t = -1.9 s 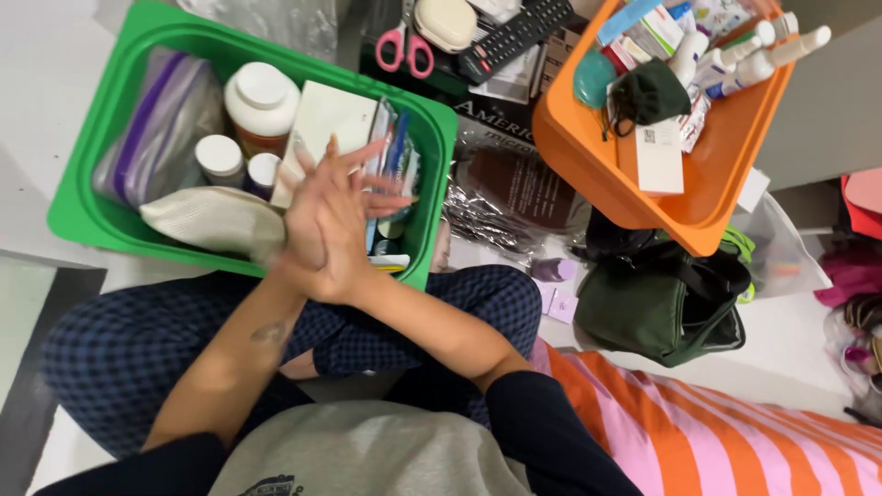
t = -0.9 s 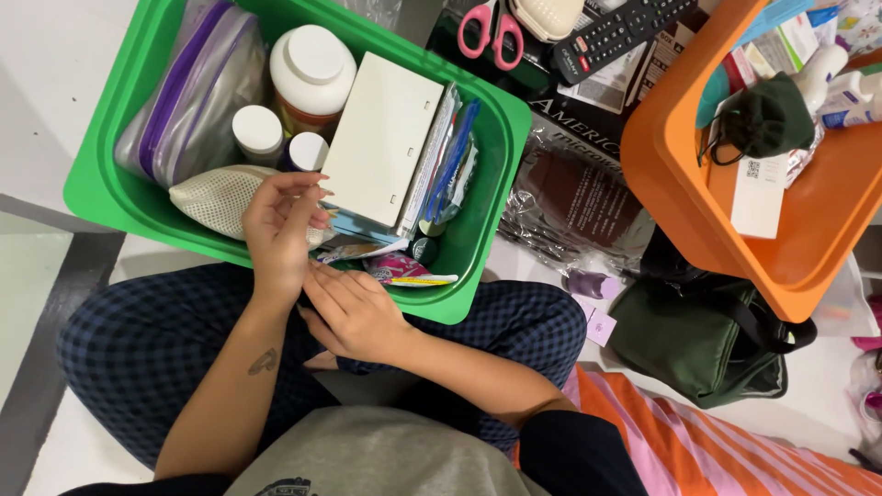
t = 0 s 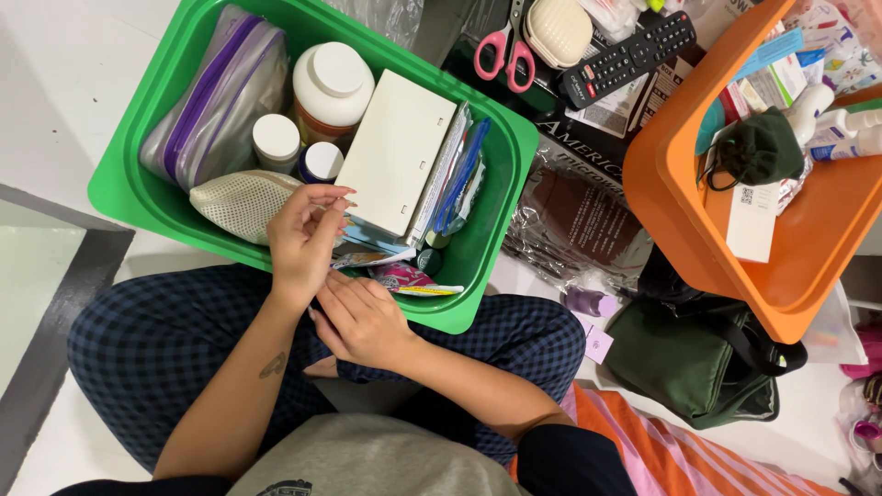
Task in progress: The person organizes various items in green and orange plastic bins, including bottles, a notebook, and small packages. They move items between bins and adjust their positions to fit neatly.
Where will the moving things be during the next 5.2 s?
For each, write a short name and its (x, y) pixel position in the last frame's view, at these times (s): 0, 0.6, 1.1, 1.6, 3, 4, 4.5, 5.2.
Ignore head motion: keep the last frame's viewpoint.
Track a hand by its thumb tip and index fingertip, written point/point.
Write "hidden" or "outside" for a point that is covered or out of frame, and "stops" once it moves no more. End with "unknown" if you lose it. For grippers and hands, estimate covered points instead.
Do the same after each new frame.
blue-zip bag of teal blister packs: (466, 175) (466, 175) (466, 175) (466, 175) (466, 175) (492, 266) (510, 319) outside
blue-zip bag of silver blister packs: hidden hidden hidden hidden hidden (466, 266) (456, 319) (503, 365)
cream mesh pouch: (245, 204) (245, 204) (292, 218) (306, 223) (294, 220) (268, 220) stops
left hand: (341, 202)/(345, 191) (272, 256)/(283, 198) (311, 249)/(317, 183) (319, 258)/(310, 179) (277, 253)/(291, 185) (398, 363)/(406, 223) (454, 352)/(455, 296) (453, 366)/(470, 337)
right hand: (318, 311)/(317, 282) (455, 264)/(458, 233) (442, 233)/(487, 186) (433, 240)/(477, 197) (512, 236)/(522, 212) (516, 248)/(527, 243) (572, 273)/(581, 260) outside

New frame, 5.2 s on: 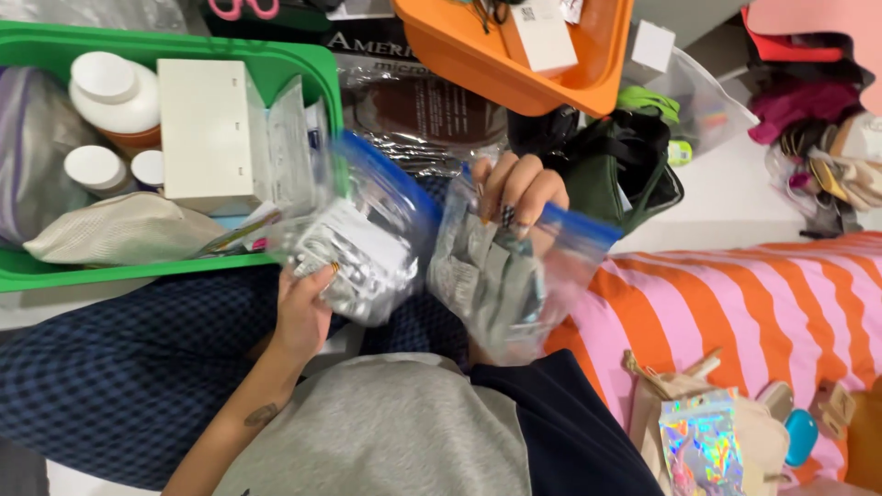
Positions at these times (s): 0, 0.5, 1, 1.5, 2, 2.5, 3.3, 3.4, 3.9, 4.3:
blue-zip bag of teal blister packs: (507, 273) (403, 256) (276, 277) (275, 243) (295, 236) (328, 270) (133, 300) (128, 319) (253, 372) (265, 364)
blue-zip bag of silver blister packs: (356, 241) (345, 304) (264, 356) (264, 356) (264, 356) (264, 356) (272, 328) (288, 328) (323, 330) (337, 316)
left hand: (329, 273)/(335, 242) (339, 307)/(308, 271) (257, 268)/(254, 264) (248, 215)/(238, 215) (267, 197)/(255, 193) (308, 252)/(297, 246) (127, 274)/(109, 240) (123, 291)/(118, 261) (269, 314)/(298, 296) (303, 322)/(309, 303)
right hand: (528, 220)/(531, 214) (444, 254)/(433, 237) (316, 236)/(293, 189) (321, 208)/(323, 199) (345, 187)/(352, 178) (342, 250)/(362, 184) (312, 311)/(307, 304) (323, 291)/(315, 287) (336, 230)/(326, 239) (360, 211)/(336, 217)

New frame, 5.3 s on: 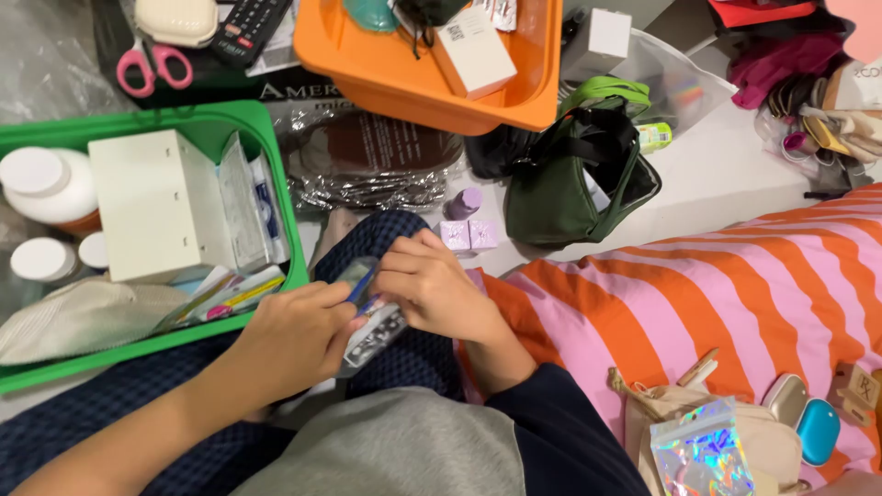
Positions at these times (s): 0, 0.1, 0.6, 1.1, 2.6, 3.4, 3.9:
blue-zip bag of teal blister packs: (353, 282) (346, 261) (353, 242) (370, 229) (326, 280) (302, 302) (304, 279)
blue-zip bag of silver blister packs: (372, 328) (372, 306) (380, 278) (394, 264) (293, 314) (238, 342) (265, 306)
left hand: (361, 329)/(340, 332) (359, 312)/(343, 318) (372, 300)/(355, 289) (370, 286)/(352, 279) (292, 324)/(291, 314) (284, 324)/(289, 322) (291, 328)/(279, 298)
right hand: (391, 299)/(378, 294) (394, 285)/(378, 280) (402, 264)/(387, 257) (398, 251)/(398, 243) (386, 274)/(384, 263) (342, 311)/(337, 295) (344, 293)/(341, 282)

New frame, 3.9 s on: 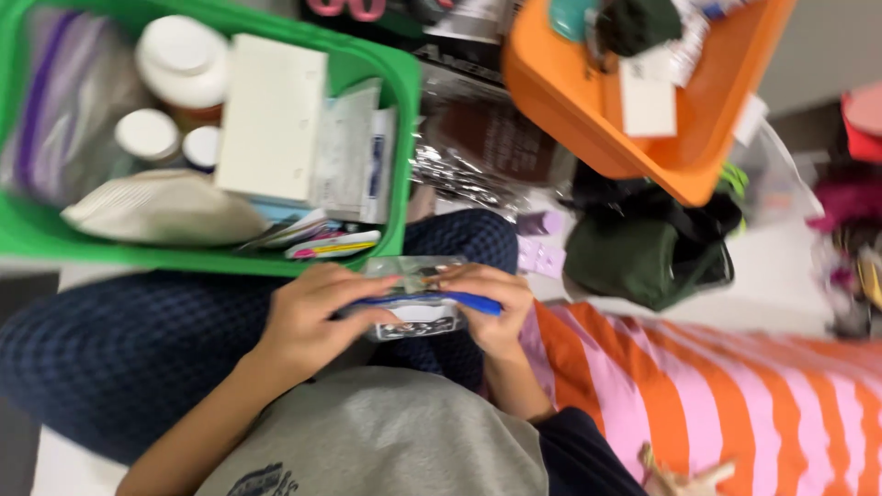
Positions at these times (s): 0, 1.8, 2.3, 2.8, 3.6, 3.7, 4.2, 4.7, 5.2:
pair of small lilac boxes: (539, 259) (539, 259) (539, 259) (539, 259) (539, 259) (539, 259) (531, 254) (570, 267) (369, 142)
bunch of flat white sachets: (353, 152) (353, 152) (352, 168) (353, 171) (303, 105) (298, 88) (318, 102) (330, 96) (321, 91)
right hand: (443, 297)/(445, 285) (455, 228)/(458, 194) (440, 194)/(445, 170) (543, 236)/(562, 219) (486, 206)/(495, 189) (537, 207)/(552, 194) (521, 270)/(538, 235) (578, 301)/(595, 249) (409, 142)/(357, 117)

